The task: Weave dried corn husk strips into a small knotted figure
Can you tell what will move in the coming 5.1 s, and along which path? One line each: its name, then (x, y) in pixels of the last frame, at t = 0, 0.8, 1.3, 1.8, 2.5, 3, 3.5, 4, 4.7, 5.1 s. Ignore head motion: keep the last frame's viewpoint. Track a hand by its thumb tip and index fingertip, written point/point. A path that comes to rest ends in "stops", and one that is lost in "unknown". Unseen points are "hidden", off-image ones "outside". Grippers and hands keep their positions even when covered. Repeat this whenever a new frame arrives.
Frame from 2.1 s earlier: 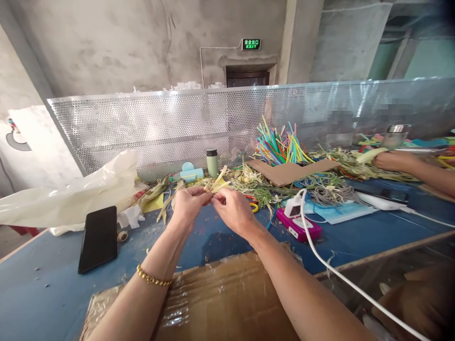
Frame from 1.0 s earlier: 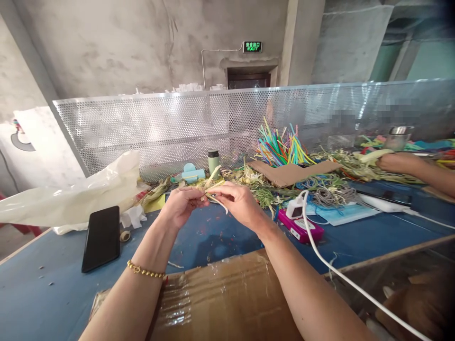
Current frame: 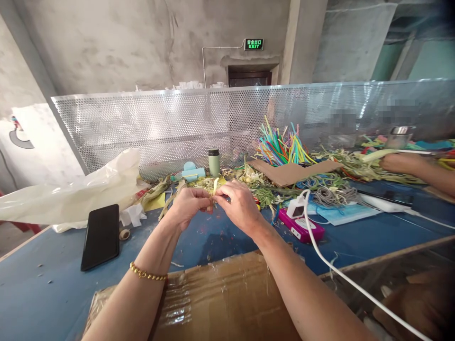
knotted corn husk strips: (214, 194) (219, 194) (217, 195) (214, 195) (213, 197) (215, 195) (216, 196) (215, 197) (219, 205) (222, 207)
left hand: (213, 204)/(214, 206) (222, 200)/(221, 199) (218, 201)/(218, 201) (214, 198)/(214, 199) (214, 200)/(214, 199) (215, 196)/(214, 195) (215, 198)/(215, 197) (215, 200)/(216, 202) (218, 214)/(220, 217) (222, 213)/(222, 215)
right hand: (214, 196)/(217, 201) (218, 196)/(220, 199) (219, 194)/(222, 198) (221, 194)/(222, 200) (215, 194)/(219, 201) (222, 194)/(227, 201) (221, 195)/(227, 203) (217, 194)/(222, 202) stops

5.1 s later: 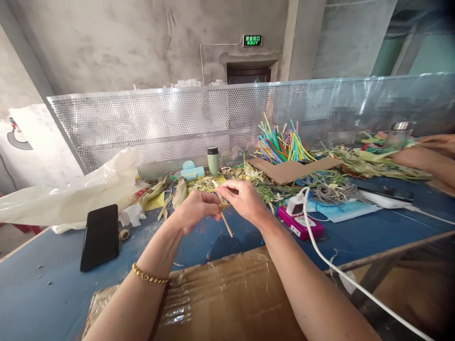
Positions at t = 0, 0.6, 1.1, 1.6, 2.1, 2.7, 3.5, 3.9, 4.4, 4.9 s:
knotted corn husk strips: (221, 206) (215, 199) (215, 198) (217, 196) (210, 187) (212, 187) (207, 186) (208, 187) (218, 195) (218, 193)
left hand: (221, 212)/(221, 214) (215, 205)/(215, 205) (218, 205)/(219, 206) (222, 205)/(222, 206) (214, 187)/(209, 190) (216, 186)/(211, 188) (210, 183)/(206, 183) (212, 185)/(208, 183) (225, 197)/(221, 198) (223, 196)/(221, 194)
right hand: (215, 188)/(220, 199) (221, 194)/(219, 200) (219, 192)/(220, 199) (219, 191)/(219, 194) (215, 192)/(220, 205) (216, 198)/(219, 210) (214, 204)/(217, 214) (211, 200)/(217, 213) (219, 190)/(224, 198) (219, 190)/(224, 195)

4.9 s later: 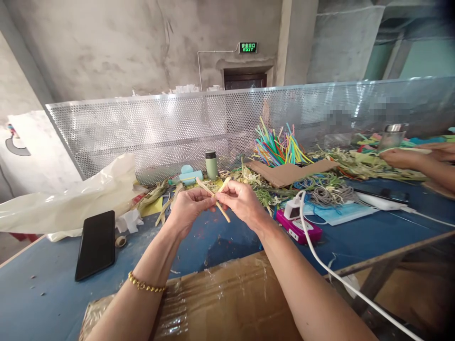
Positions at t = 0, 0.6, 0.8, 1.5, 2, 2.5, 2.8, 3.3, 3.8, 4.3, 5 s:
knotted corn husk strips: (215, 197) (214, 205) (215, 206) (211, 197) (215, 198) (218, 196) (220, 201) (213, 194) (212, 196) (213, 198) (217, 195)
left hand: (220, 200)/(217, 198) (217, 208)/(216, 208) (218, 211)/(217, 208) (214, 199)/(210, 198) (223, 199)/(218, 203) (222, 201)/(220, 206) (221, 204)/(221, 208) (215, 199)/(215, 200) (215, 201)/(213, 200) (214, 203)/(213, 199) (220, 201)/(218, 203)

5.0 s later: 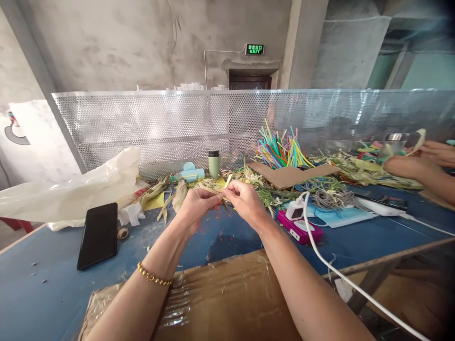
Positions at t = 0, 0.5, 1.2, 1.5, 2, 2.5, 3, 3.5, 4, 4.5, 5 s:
knotted corn husk strips: (223, 192) (224, 193) (223, 199) (222, 200) (222, 195) (215, 188) (216, 185) (212, 184) (222, 188) stops
left hand: (225, 199)/(224, 200) (229, 200)/(224, 200) (226, 204)/(227, 207) (227, 206)/(227, 210) (225, 202)/(223, 205) (220, 186)/(217, 187) (221, 186)/(215, 184) (217, 184)/(211, 182) (230, 190)/(224, 184) (227, 187)/(225, 190) (225, 190)/(223, 191)
right hand: (222, 190)/(227, 197) (226, 187)/(230, 197) (222, 193)/(221, 197) (223, 195)/(225, 201) (226, 186)/(227, 191) (216, 195)/(218, 207) (219, 197)/(223, 205) (218, 197)/(223, 206) (223, 182)/(225, 190) (225, 183)/(226, 196) (224, 183)/(228, 196)

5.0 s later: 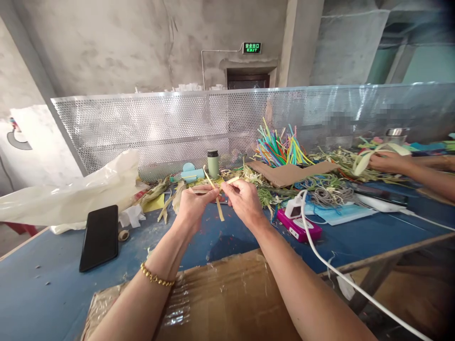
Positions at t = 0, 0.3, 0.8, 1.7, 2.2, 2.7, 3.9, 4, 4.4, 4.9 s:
knotted corn husk strips: (217, 189) (211, 186) (213, 188) (215, 201) (220, 197) (223, 191) (223, 196) (219, 196) (222, 195) (223, 198)
left hand: (223, 190)/(221, 191) (216, 188)/(214, 186) (220, 189)/(216, 186) (218, 208)/(220, 206) (206, 188)/(204, 191) (226, 198)/(228, 195) (228, 204)/(230, 205) (225, 202)/(227, 200) (227, 196)/(221, 199) (228, 204)/(220, 206)
right hand: (222, 183)/(226, 196) (227, 177)/(227, 193) (213, 195)/(221, 207) (222, 186)/(222, 193) (223, 190)/(229, 198) (221, 188)/(224, 198) (224, 185)/(228, 195) (222, 185)/(225, 195) (220, 189)/(225, 198) (222, 190)/(230, 199)

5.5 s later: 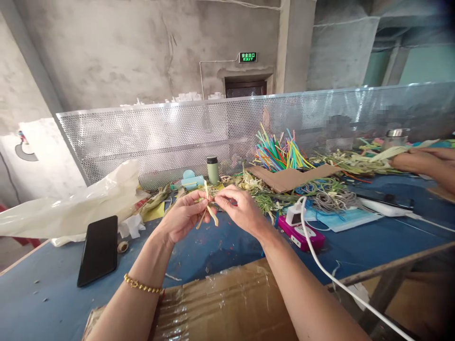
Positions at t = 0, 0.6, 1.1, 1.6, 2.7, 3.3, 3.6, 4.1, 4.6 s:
knotted corn husk strips: (209, 204) (214, 202) (209, 199) (210, 199) (215, 189) (210, 191) (210, 192) (213, 195) (216, 200)
left hand: (212, 202)/(210, 202) (219, 206)/(219, 200) (214, 197)/(213, 203) (214, 201)/(213, 204) (219, 195)/(223, 197) (216, 194)/(216, 197) (214, 195)/(214, 195) (218, 199)/(216, 203) (218, 204)/(220, 203)
right hand: (216, 199)/(214, 206) (215, 204)/(217, 209) (211, 201)/(216, 211) (209, 200)/(215, 212) (216, 195)/(218, 200) (209, 198)/(212, 205) (212, 195)/(212, 199) (217, 193)/(221, 201) (217, 192)/(219, 196)

